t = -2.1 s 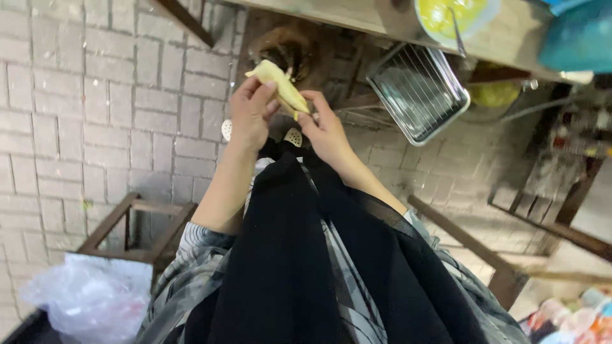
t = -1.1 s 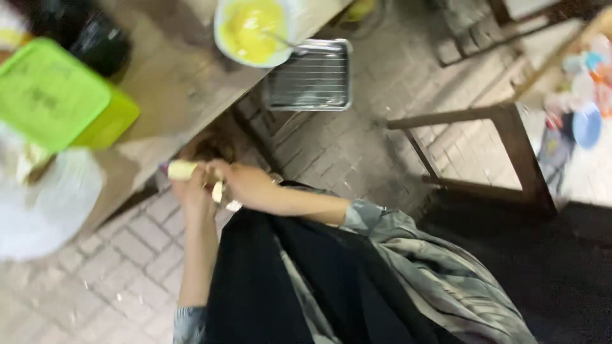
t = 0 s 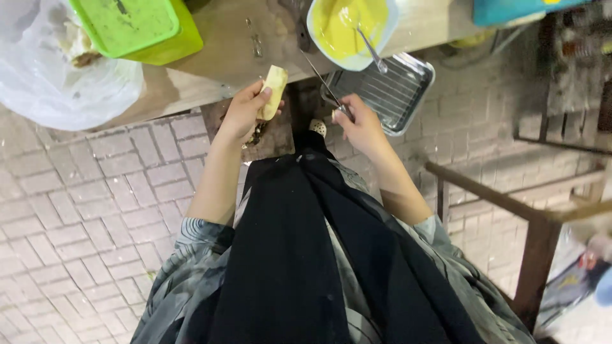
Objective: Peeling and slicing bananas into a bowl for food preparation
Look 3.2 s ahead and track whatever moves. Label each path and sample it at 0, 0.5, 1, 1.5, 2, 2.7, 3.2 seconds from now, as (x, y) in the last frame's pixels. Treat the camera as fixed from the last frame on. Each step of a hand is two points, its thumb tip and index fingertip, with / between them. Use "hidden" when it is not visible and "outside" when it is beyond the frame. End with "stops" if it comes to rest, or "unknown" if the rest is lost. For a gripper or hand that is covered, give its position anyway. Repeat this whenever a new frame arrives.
peeled banana: (273, 92) (304, 73) (317, 67) (327, 64) (335, 60) (351, 9) (344, 25)
kitchen knife: (328, 88) (335, 86) (345, 82) (349, 81) (357, 77) (381, 51) (365, 67)
left hand: (270, 88)/(273, 84) (291, 68)/(299, 64) (306, 62)/(314, 59) (315, 61)/(324, 56) (322, 61)/(331, 55) (336, 25)/(324, 8) (258, 85)/(257, 83)
right hand: (338, 115)/(339, 104) (360, 98)/(360, 111) (372, 91)/(370, 104) (373, 91)/(372, 101) (379, 87)/(381, 98) (395, 47)/(398, 64) (389, 83)/(388, 97)

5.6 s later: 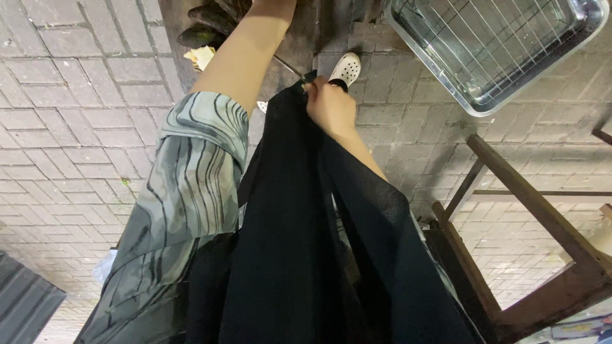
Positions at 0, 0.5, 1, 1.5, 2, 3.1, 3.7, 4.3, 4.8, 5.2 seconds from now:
kitchen knife: (288, 66) (285, 68) (288, 70) (289, 65) (295, 67) (192, 60) (183, 77) (182, 76) (177, 74) (172, 87)
dark-skinned banana: hidden hidden hidden hidden hidden (180, 76) (176, 95) (168, 114) (175, 101) (171, 105)
right hand: (307, 88)/(315, 91) (302, 88)/(306, 88) (308, 91)/(311, 92) (310, 87)/(313, 89) (311, 81)/(316, 87) (225, 111)/(230, 65) (202, 113)/(210, 80) (192, 106)/(196, 86) (194, 104)/(199, 88) (191, 103)/(191, 110)

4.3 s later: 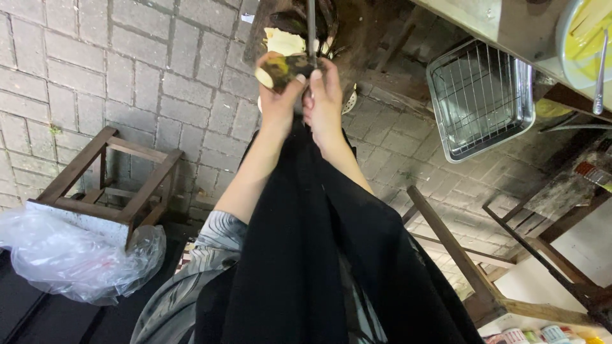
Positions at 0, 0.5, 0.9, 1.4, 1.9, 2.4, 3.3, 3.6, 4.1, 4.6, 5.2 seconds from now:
kitchen knife: (313, 46) (311, 43) (309, 51) (262, 69) (314, 32) (294, 48) (308, 39) (273, 74) (265, 87) (273, 88) (267, 98)
dark-skinned banana: (286, 70) (284, 63) (278, 64) (277, 65) (246, 90) (248, 90) (257, 80) (264, 75) (271, 62) (279, 62) (275, 70)
left hand: (299, 76)/(277, 56) (289, 63)/(289, 53) (277, 64)/(288, 55) (264, 50)/(288, 53) (244, 87)/(252, 82) (245, 83)/(246, 80) (250, 71)/(263, 70) (255, 55)/(258, 58) (264, 48)/(273, 54) (258, 46)/(284, 41) (261, 43)/(288, 55)
right hand: (314, 72)/(311, 59) (319, 71)/(313, 61) (317, 69)/(311, 75) (296, 93)/(288, 73) (321, 51)/(312, 33) (301, 59)/(307, 37) (312, 53)/(320, 28) (291, 105)/(300, 61) (289, 113)/(291, 77) (301, 115)/(296, 82) (300, 121)/(291, 86)

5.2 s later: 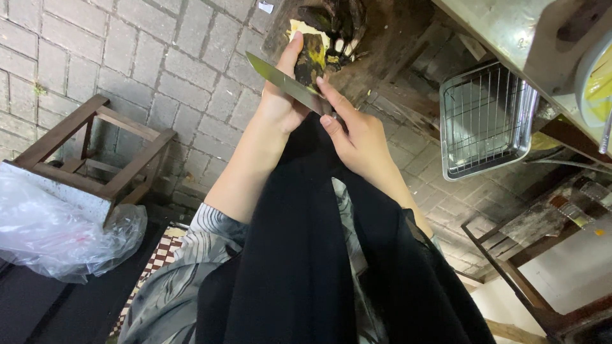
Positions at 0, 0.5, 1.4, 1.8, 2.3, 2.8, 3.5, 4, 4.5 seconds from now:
kitchen knife: (296, 90) (295, 79) (307, 68) (340, 58) (353, 64) (347, 75) (324, 37) (324, 28) (327, 32)
dark-skinned banana: (309, 63) (308, 63) (306, 68) (315, 77) (302, 101) (276, 114) (271, 68) (274, 66) (280, 68)
left hand: (300, 33)/(323, 50) (297, 34)/(310, 46) (286, 40)/(304, 48) (307, 44)/(328, 48) (314, 70)/(325, 86) (293, 94)/(306, 103) (257, 48)/(271, 50) (264, 52)/(279, 51) (269, 65)/(281, 53)
right hand: (326, 118)/(323, 82) (323, 112)/(322, 85) (325, 102)/(323, 72) (348, 89)/(336, 73) (365, 92)/(350, 93) (363, 98)/(348, 102) (331, 50)/(335, 34) (331, 45)/(329, 42) (333, 49)/(329, 47)

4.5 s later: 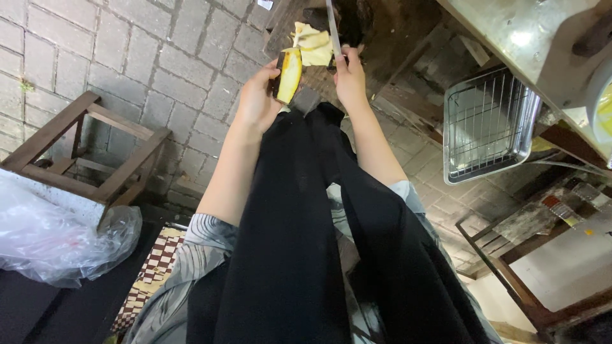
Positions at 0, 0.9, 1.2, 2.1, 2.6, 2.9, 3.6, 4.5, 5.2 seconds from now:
kitchen knife: (335, 36) (317, 77) (325, 72) (330, 73) (330, 73) (352, 74) (341, 66) (339, 60) (338, 65)
dark-skinned banana: (288, 75) (319, 77) (326, 85) (319, 68) (319, 70) (321, 72) (328, 71) (326, 66) (326, 66)
left hand: (277, 71)/(289, 59) (297, 61)/(313, 60) (306, 72)/(319, 68) (295, 68)/(307, 37) (294, 65)/(314, 42) (293, 57)/(321, 39) (301, 61)/(322, 50) (305, 44)/(326, 43) (303, 50)/(317, 53)
right hand: (341, 55)/(336, 52) (328, 111)/(341, 76) (335, 113)/(346, 81) (342, 118)/(351, 80) (346, 114)/(350, 84) (358, 106)/(350, 82) (351, 102)/(351, 75) (350, 96)/(346, 74) (345, 102)/(344, 72)

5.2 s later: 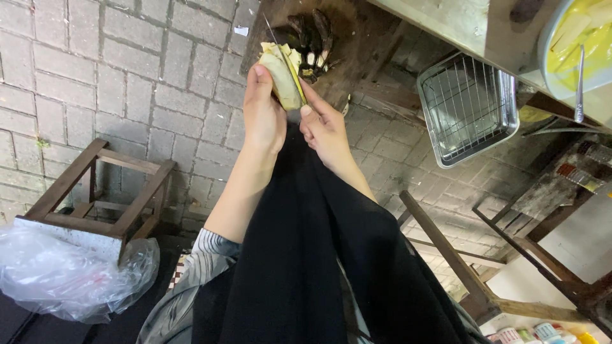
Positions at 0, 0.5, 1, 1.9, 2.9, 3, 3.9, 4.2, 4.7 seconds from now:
kitchen knife: (293, 76) (307, 77) (310, 72) (284, 92) (283, 97) (283, 97) (281, 94) (293, 93) (303, 70)
dark-skinned banana: (283, 79) (283, 85) (282, 86) (277, 88) (280, 91) (280, 91) (279, 91) (280, 86) (289, 74)
left hand: (258, 69)/(273, 69) (258, 62)/(285, 53) (259, 69)/(285, 60) (246, 74)/(270, 56) (248, 81)/(270, 60) (248, 81)/(271, 61) (248, 80)/(266, 57) (248, 73)/(272, 55) (287, 69)/(278, 47)
right hand: (303, 108)/(301, 81) (318, 102)/(304, 90) (319, 97)/(320, 113) (303, 122)/(311, 84) (305, 125)/(308, 89) (305, 124)/(308, 87) (302, 121)/(300, 90) (306, 112)/(300, 90) (314, 98)/(304, 86)

